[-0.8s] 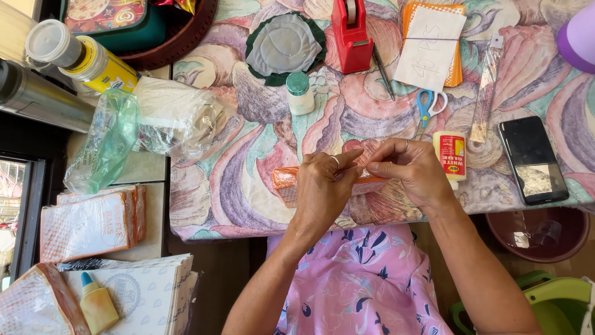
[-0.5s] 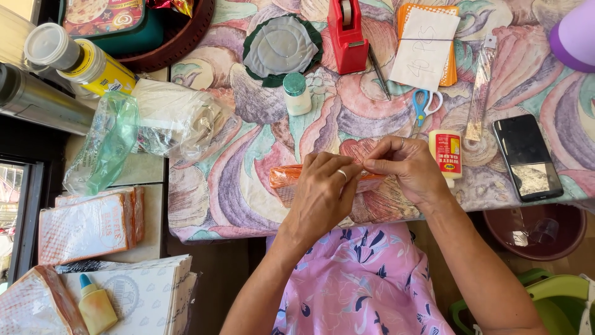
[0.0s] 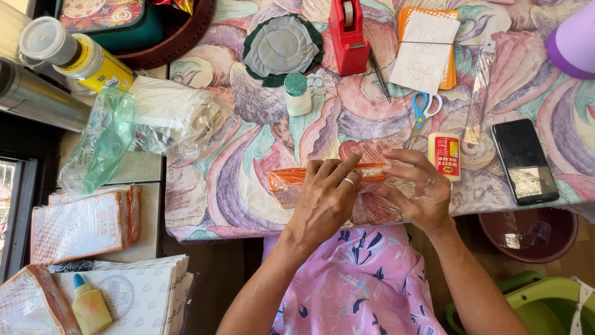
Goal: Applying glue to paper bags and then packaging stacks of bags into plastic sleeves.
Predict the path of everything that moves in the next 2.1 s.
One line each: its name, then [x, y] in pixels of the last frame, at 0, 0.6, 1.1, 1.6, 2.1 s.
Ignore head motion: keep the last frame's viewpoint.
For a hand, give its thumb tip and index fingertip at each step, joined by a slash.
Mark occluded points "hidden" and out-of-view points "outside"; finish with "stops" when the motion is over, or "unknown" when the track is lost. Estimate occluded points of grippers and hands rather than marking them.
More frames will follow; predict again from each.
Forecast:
piece of clear adhesive tape: hidden hidden hidden [356, 45] [364, 65]
right hand: [375, 192]/[383, 171] [367, 183]/[372, 173] [370, 35]/[369, 43] [364, 45]/[364, 46] [357, 66]/[359, 69]

